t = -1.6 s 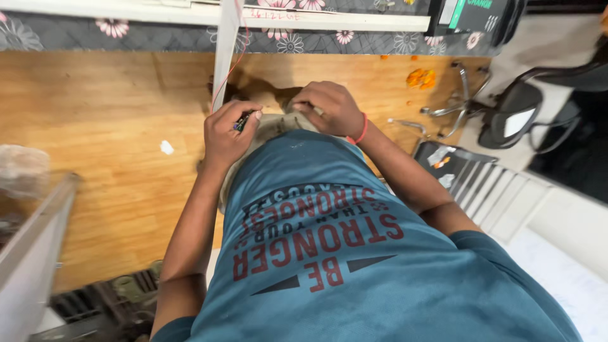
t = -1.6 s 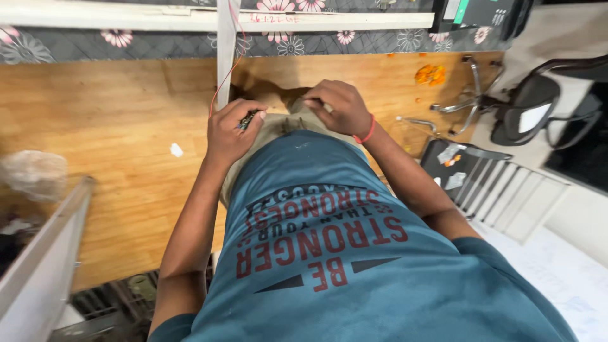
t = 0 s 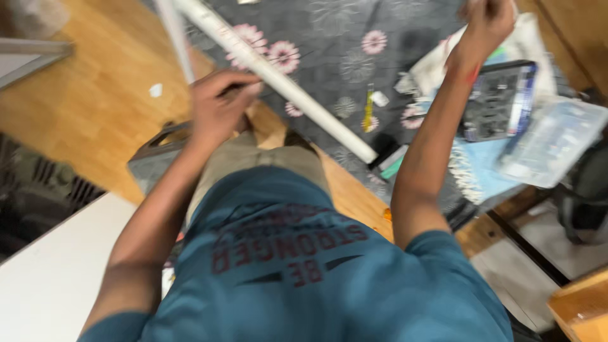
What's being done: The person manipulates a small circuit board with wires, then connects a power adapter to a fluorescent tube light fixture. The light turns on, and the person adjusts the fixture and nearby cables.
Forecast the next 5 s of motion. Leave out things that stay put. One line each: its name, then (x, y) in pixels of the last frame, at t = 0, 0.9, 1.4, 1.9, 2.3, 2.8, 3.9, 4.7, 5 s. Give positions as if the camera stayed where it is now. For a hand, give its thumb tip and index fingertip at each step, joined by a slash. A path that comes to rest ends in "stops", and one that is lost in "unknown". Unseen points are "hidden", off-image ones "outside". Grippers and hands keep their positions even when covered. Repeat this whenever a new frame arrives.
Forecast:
small green circuit board with wires: (231, 90) (298, 118) (284, 144) (281, 140) (281, 141) (256, 174) (305, 181) (402, 164) (390, 165)
metal razor blade: hidden (312, 132) (308, 148) (307, 141) (306, 140) (282, 171) (332, 177) (422, 156) (423, 172)
left hand: (257, 88)/(254, 80) (308, 113)/(319, 113) (300, 141)/(313, 141) (294, 138)/(312, 137) (295, 138)/(311, 140) (269, 171)/(283, 169) (316, 179)/(331, 175) (417, 163)/(427, 156) (406, 165)/(419, 160)

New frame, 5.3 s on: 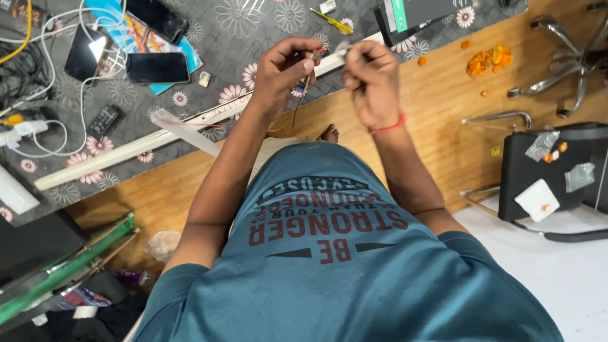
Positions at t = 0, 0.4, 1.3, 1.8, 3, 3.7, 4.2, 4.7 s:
small green circuit board with wires: (307, 74) (326, 94) (368, 95) (386, 92) (378, 100) (381, 94) (383, 101) (385, 102)
metal razor blade: (343, 49) (336, 87) (373, 92) (392, 89) (390, 99) (398, 103) (399, 108) (397, 110)
left hand: (312, 63)/(318, 45) (331, 90)/(330, 72) (374, 100)/(373, 82) (390, 93)/(392, 78) (387, 94)/(385, 94) (401, 101)/(399, 92) (401, 108)/(404, 100) (402, 110)/(405, 104)
right hand: (355, 54)/(358, 51) (349, 88)/(347, 86) (381, 89)/(383, 88) (403, 85)/(404, 85) (397, 98)/(394, 100) (409, 96)/(408, 96) (408, 102)/(409, 101) (409, 102)/(408, 101)

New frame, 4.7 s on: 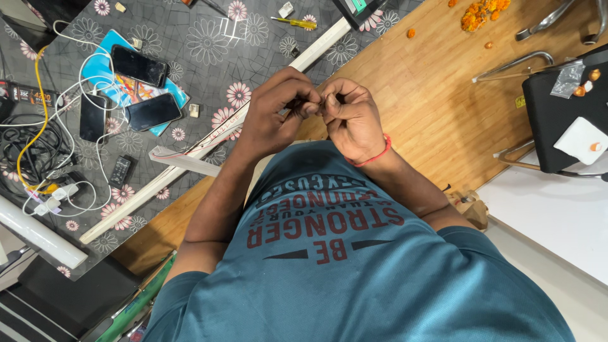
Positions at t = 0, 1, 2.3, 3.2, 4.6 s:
left hand: (317, 108)/(314, 103) (307, 103)/(313, 103) (305, 107)/(305, 104) (309, 113)/(307, 108) (304, 118)/(298, 117)
right hand: (330, 97)/(330, 96) (328, 102)/(326, 99) (322, 107)/(321, 104) (326, 109)/(325, 108) (394, 89)/(392, 89)

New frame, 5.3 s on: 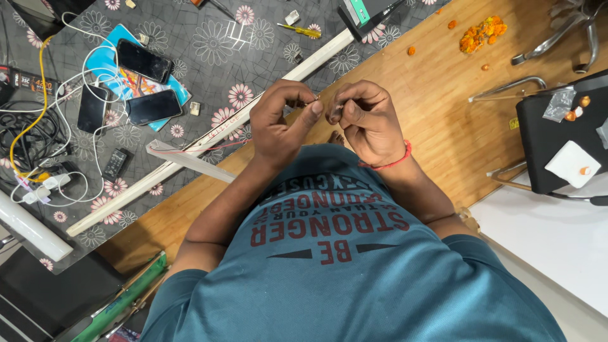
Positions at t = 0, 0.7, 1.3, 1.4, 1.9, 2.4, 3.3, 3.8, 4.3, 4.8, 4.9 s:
small green circuit board with wires: (296, 107) (323, 113) (332, 120) (336, 122) (347, 125) (351, 123) (356, 116) (363, 115) (374, 123) (386, 125) (386, 124)
metal razor blade: (337, 112) (353, 100) (347, 106) (352, 106) (362, 108) (365, 104) (381, 105) (387, 109) (397, 118) (402, 117) (404, 115)
left hand: (319, 105)/(309, 100) (321, 83)/(335, 89) (339, 84)/(342, 93) (344, 86)/(345, 97) (359, 88)/(360, 103) (360, 90)/(360, 103) (375, 97)/(373, 104) (388, 107)/(388, 93) (398, 110)/(397, 101) (405, 115)/(405, 105) (407, 113)/(407, 101)
right hand: (350, 106)/(345, 99) (365, 102)/(362, 94) (363, 105)/(360, 101) (366, 106)/(364, 102) (376, 105)/(373, 103) (377, 101)/(377, 98) (389, 104)/(392, 100) (393, 103)/(393, 98) (406, 115)/(405, 108) (408, 115)/(411, 110) (409, 111)/(412, 108)

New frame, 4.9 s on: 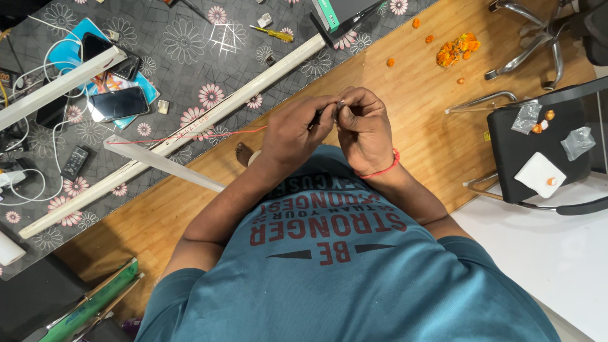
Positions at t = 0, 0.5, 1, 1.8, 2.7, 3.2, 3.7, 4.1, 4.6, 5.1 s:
small green circuit board with wires: (315, 119) (316, 118) (315, 119) (290, 100) (288, 111) (292, 109) (279, 114) (269, 117) (277, 112) (271, 103)
metal razor blade: (338, 112) (338, 110) (340, 112) hidden (311, 100) (319, 97) hidden hidden hidden hidden
left hand: (335, 108)/(334, 96) (336, 108)/(337, 95) (335, 109)/(340, 99) (286, 91)/(298, 88) (303, 98)/(313, 92) (307, 98)/(316, 90) (307, 113)/(318, 98) (293, 121)/(299, 109) (296, 118)/(296, 106) (285, 97)/(287, 85)
right hand: (343, 108)/(346, 105) (344, 106)/(348, 103) (348, 111)/(350, 108) (355, 98)/(360, 94) (321, 99)/(323, 95) (326, 97)/(330, 93) (329, 110)/(329, 107) (321, 104)/(320, 98) (317, 99)/(314, 95) (303, 97)/(306, 93)

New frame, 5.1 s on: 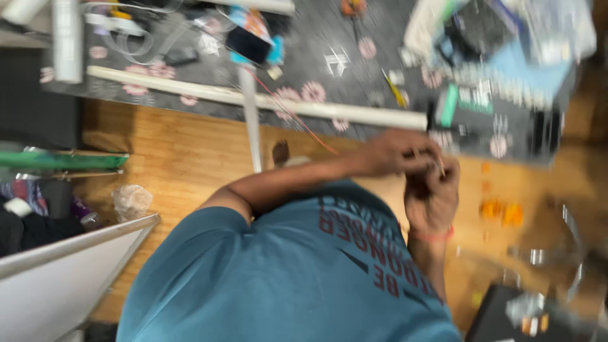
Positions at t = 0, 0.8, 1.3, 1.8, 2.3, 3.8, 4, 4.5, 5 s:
small green circuit board with wires: (414, 155) (411, 156) (395, 167) (403, 153) (402, 150) (412, 170) (413, 172) (410, 175) (405, 170)
metal razor blade: hidden (424, 166) (429, 171) (435, 177) (426, 172) (424, 185) (421, 183) (430, 186) hidden
left hand: (430, 159)/(439, 153) (431, 160)/(432, 158) (420, 157)/(420, 158) (423, 153)/(424, 150) (423, 151)/(425, 148) (427, 176)/(431, 166) (426, 179)/(431, 169) (431, 182)/(431, 176) (426, 176)/(424, 175)
right hand: (438, 169)/(441, 168) (434, 170)/(437, 166) (487, 180)/(499, 178) (442, 178)/(443, 174) (433, 175)/(436, 173) (434, 188)/(432, 185) (433, 186)/(431, 184) (437, 191)/(440, 190) (486, 204)/(494, 206)

